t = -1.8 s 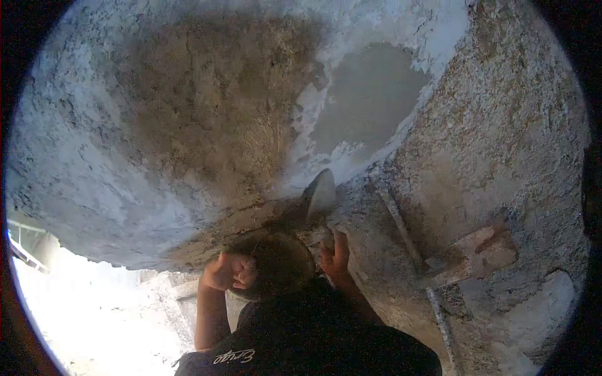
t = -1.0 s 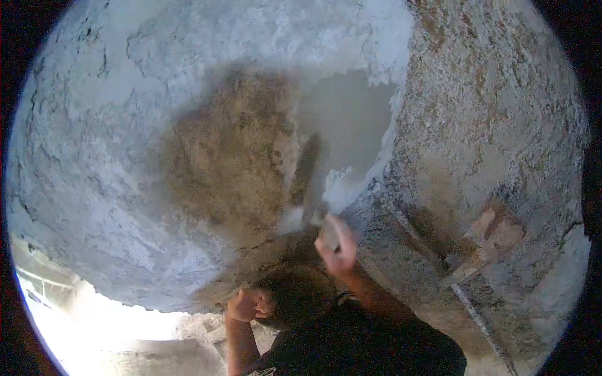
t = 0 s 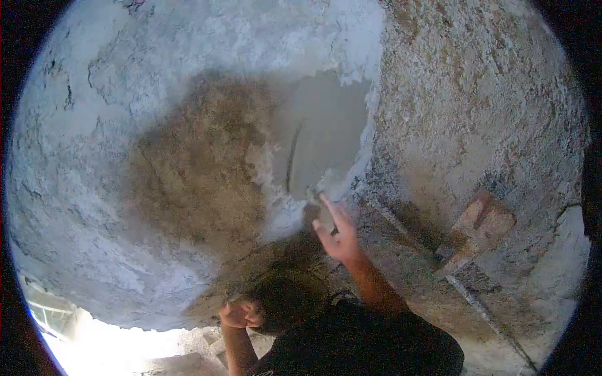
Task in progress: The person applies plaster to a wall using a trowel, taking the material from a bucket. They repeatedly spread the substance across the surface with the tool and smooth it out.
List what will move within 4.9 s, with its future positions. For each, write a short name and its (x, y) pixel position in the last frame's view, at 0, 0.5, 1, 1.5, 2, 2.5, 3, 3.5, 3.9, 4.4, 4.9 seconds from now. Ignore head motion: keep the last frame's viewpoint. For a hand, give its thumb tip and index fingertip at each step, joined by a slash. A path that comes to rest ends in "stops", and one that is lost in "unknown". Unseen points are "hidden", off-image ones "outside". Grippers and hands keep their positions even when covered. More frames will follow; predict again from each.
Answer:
pointed metal trowel: (306, 164) (346, 139) (284, 174) (335, 128) (260, 207) (344, 148) (275, 219) (343, 142) (287, 214) (344, 146) (316, 198)
dark plaster bucket: (288, 301) (287, 299) (288, 300) (287, 299) (288, 297) (292, 296) stops
right hand: (321, 221)/(327, 196) (343, 198)/(355, 177) (305, 232)/(309, 200) (333, 195)/(347, 166) (314, 250)/(307, 223) (350, 197)/(360, 175) (318, 254)/(313, 232) (352, 191)/(360, 168) (329, 249)/(323, 228) (353, 193)/(361, 172) (331, 241)/(333, 221)

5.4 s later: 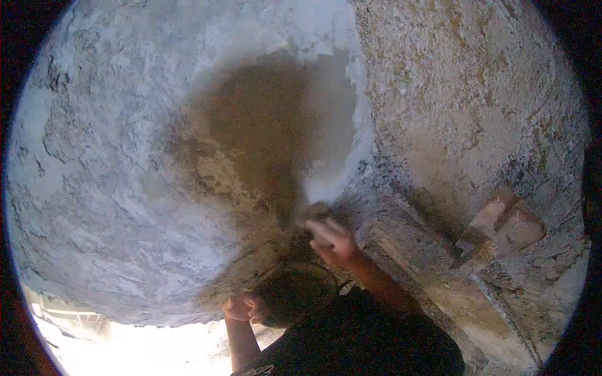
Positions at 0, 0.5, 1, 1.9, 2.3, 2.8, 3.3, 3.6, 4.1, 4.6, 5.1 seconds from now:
pointed metal trowel: (287, 199) (329, 146) (264, 246) (291, 304) (297, 299) (303, 295) (314, 287) (291, 296) (286, 308) (343, 264) (364, 223)
dark plaster bucket: (295, 293) (292, 294) (287, 299) (250, 320) (252, 320) (251, 316) (262, 309) (265, 311) (253, 312) (264, 302) (289, 302)
left hand: (222, 297)/(252, 304) (220, 297)/(250, 306) (217, 300)/(249, 308) (227, 321)/(254, 326) (225, 306)/(254, 319) (217, 305)/(248, 317) (210, 304)/(240, 316) (217, 302)/(250, 316) (214, 303)/(245, 314) (213, 304)/(241, 313) (219, 301)/(250, 316)
right hand: (317, 241)/(316, 220) (338, 202)/(347, 178) (306, 274)/(299, 256) (310, 310)/(307, 302) (312, 311)/(311, 304) (339, 293)/(343, 286) (358, 284)/(353, 278) (305, 293)/(308, 287) (312, 294)/(317, 288) (377, 287)/(371, 276) (342, 272)/(346, 252)

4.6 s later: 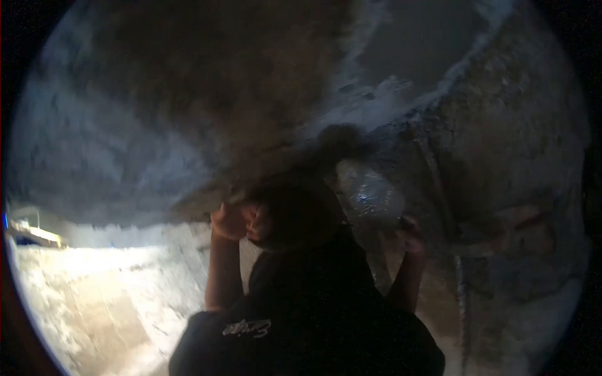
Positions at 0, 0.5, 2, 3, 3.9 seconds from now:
pointed metal trowel: (371, 196) (419, 164) (369, 117) (383, 125) (385, 119)
dark plaster bucket: (292, 214) (316, 221) (316, 213) (309, 213) (310, 212)
left hand: (219, 203)/(252, 223) (230, 201)/(265, 229) (225, 192)/(262, 222) (217, 192)/(262, 215) (221, 193)/(256, 223)
right hand: (400, 232)/(393, 219) (385, 204)/(389, 184) (368, 167)/(381, 155) (380, 170)/(386, 159) (388, 163)/(395, 152)

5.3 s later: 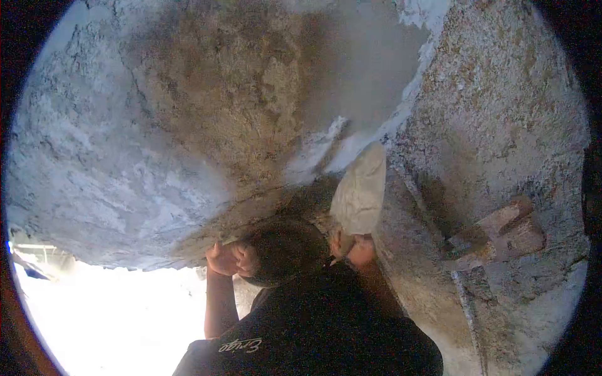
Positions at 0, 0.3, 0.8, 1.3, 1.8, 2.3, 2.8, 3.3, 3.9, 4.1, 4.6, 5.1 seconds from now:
pointed metal trowel: (360, 196) (347, 164) (332, 159) (346, 167) (309, 252) (298, 253) (288, 253) (279, 253) (312, 247) (303, 246) (351, 198) (343, 166)
dark plaster bucket: (283, 251) (283, 252) (284, 249) (291, 249) (288, 255) (262, 261) (249, 262) (253, 257) (258, 247) (260, 253) (276, 249) (279, 251)
right hand: (357, 234)/(339, 227) (345, 212)/(357, 197) (339, 202)/(349, 186) (345, 213)/(354, 198) (353, 256)/(348, 240) (303, 248)/(299, 242) (298, 263)/(296, 255) (322, 247)/(318, 240) (354, 262)/(340, 253) (348, 262)/(331, 250) (354, 239)/(352, 228) (345, 209)/(356, 201)

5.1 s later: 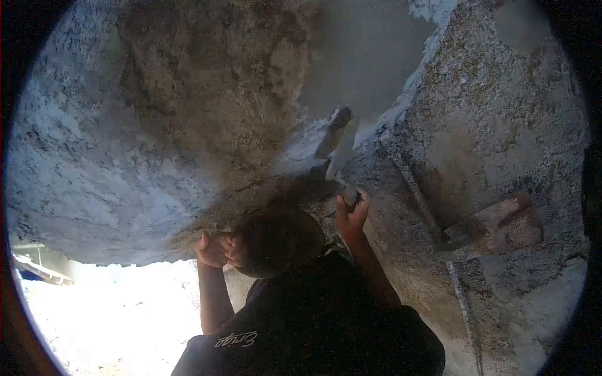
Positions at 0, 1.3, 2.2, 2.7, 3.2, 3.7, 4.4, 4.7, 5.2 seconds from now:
pointed metal trowel: (341, 155) (350, 157) (340, 132) (347, 153) (334, 159) (354, 127) (360, 120) (323, 138) (361, 124)
left hand: (197, 230)/(231, 251) (194, 231)/(230, 240) (196, 231)/(232, 239) (196, 229)/(231, 243) (196, 229)/(231, 248) (198, 232)/(230, 246) (197, 229)/(230, 241) stops
right hand: (343, 199)/(354, 191) (349, 201)/(362, 194) (345, 188)/(361, 177) (351, 198)/(365, 191) (343, 210)/(356, 201) (353, 180)/(369, 170) (357, 174)/(374, 163) (341, 184)/(356, 170) (365, 175)/(381, 163)

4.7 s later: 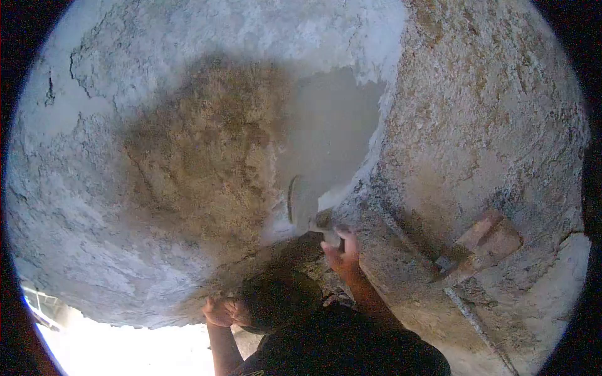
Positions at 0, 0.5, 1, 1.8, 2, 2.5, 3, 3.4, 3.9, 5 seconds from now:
pointed metal trowel: (304, 207) (334, 189) (297, 225) (349, 224) (352, 228) (348, 225) (330, 210) (304, 238) (318, 216) (312, 250)
right hand: (326, 245)/(337, 230) (345, 234)/(358, 220) (330, 252)/(337, 234) (351, 267)/(342, 258) (351, 267)/(343, 260) (342, 266)/(350, 255) (335, 253)/(343, 239) (322, 268)/(329, 253) (331, 252)/(338, 237) (328, 284)/(324, 270)

